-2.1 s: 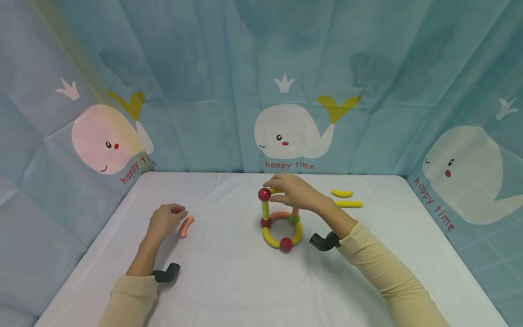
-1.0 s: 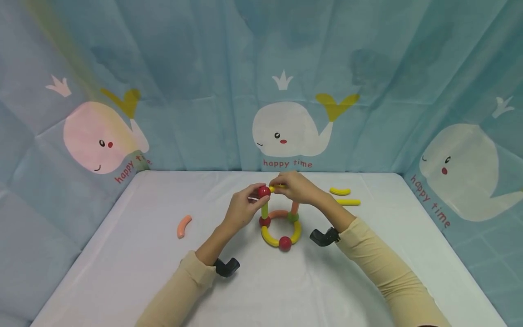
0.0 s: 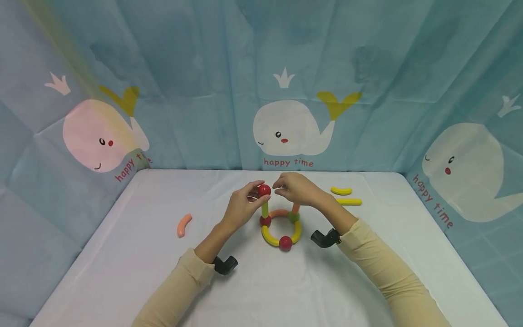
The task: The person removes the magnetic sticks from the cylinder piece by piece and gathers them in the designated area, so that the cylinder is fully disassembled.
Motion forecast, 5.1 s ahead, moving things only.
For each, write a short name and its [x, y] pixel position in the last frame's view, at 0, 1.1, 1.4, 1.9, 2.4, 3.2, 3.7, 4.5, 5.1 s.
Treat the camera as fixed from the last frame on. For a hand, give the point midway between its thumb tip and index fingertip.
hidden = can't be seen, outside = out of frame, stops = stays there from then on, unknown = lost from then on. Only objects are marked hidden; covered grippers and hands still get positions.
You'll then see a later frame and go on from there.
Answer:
yellow curved magnetic stick: hidden [291, 195] [291, 195] [290, 196] [289, 203] [290, 209] [287, 215] [231, 226] [201, 222]
left hand: [262, 190] [256, 190] [261, 193] [285, 209] [286, 207] [288, 208] [284, 213] [227, 223] [195, 220]
right hand: [269, 193] [289, 193] stops

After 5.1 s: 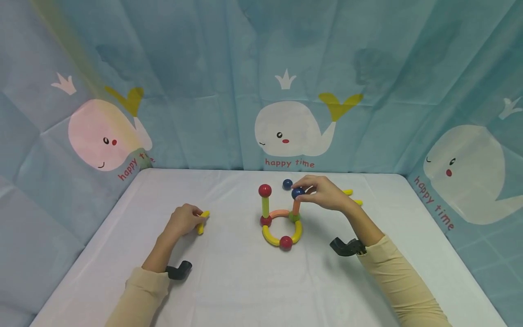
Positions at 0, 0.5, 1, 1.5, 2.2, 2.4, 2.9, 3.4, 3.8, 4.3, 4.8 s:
red magnetic ball: [265, 190] [265, 190] [265, 190] [265, 190] [265, 190] [265, 190] [265, 190] [265, 192] [266, 193] [273, 171] [307, 162]
left hand: [196, 219] [193, 221] [192, 221] [192, 219] [232, 203] [246, 201] [262, 202] stops
right hand: [289, 196] [289, 194] [289, 190] [288, 191] [278, 178] [266, 180] [254, 193] [256, 197] [256, 199] [265, 175] [301, 162]

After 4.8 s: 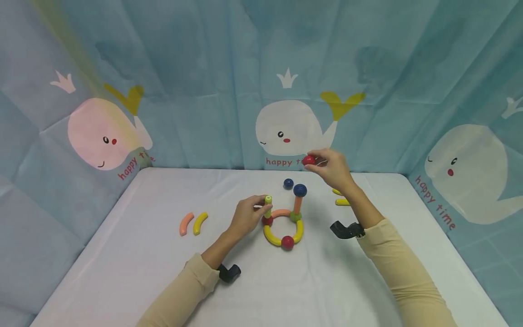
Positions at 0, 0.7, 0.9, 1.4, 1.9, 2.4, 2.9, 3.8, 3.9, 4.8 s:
red magnetic ball: [309, 162] [305, 176] [303, 178] [300, 183] stops
left hand: [266, 203] [266, 204] [266, 203] [266, 204] [266, 203] [266, 203] [267, 195] [294, 205] [294, 203] [295, 200]
right hand: [302, 161] [298, 174] [297, 177] [295, 182] [295, 182] [299, 178] [301, 180] [295, 190] stops

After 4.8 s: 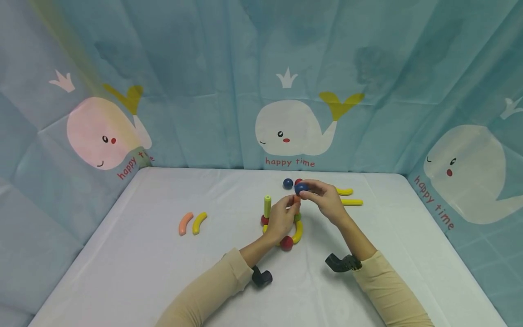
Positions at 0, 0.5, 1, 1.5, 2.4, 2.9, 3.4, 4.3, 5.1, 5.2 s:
blue magnetic ball: [301, 189] [309, 181] stops
left hand: [294, 200] [294, 200] [295, 200] [295, 200] [295, 199] [296, 199] [297, 199] [270, 188] [259, 210] [260, 212]
right hand: [296, 188] [304, 181] [308, 178] [307, 179] [305, 182] [306, 181] [308, 178] [296, 181] [264, 203] [264, 203]

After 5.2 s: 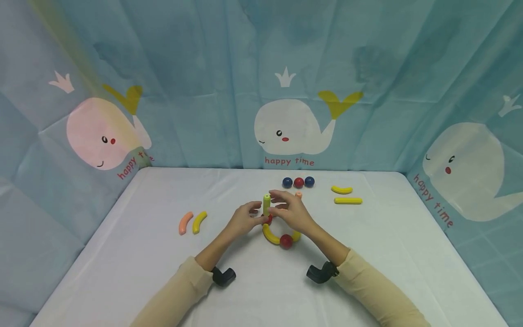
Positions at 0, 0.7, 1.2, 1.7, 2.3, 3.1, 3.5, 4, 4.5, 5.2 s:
lime green straight magnetic stick: [266, 205] [266, 206] [266, 205] [278, 196] [321, 189] [348, 207] [351, 210] stops
left hand: [260, 211] [264, 220] [264, 222] [264, 220] [264, 220] [264, 220] [264, 220] [264, 221] [270, 214] [293, 217]
right hand: [263, 202] [259, 204] [259, 202] [270, 198] [315, 193] [342, 209] [343, 213] [340, 210] [319, 204] [292, 202]

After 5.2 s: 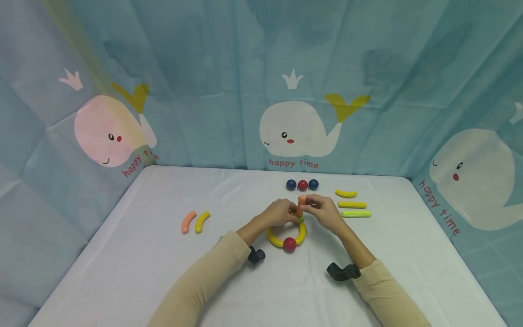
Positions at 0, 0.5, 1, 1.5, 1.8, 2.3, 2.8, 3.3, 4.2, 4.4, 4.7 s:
orange straight magnetic stick: [301, 205] [304, 204] [321, 202] [345, 214] [357, 220] [359, 224] stops
left hand: [296, 220] [297, 219] [296, 219] [296, 218] [296, 218] [296, 218] [294, 215] [268, 218] [267, 222] stops
right hand: [295, 204] [300, 198] [315, 199] [340, 216] [349, 223] [352, 227] [345, 220] [304, 210] [272, 216] [274, 212] [276, 211]

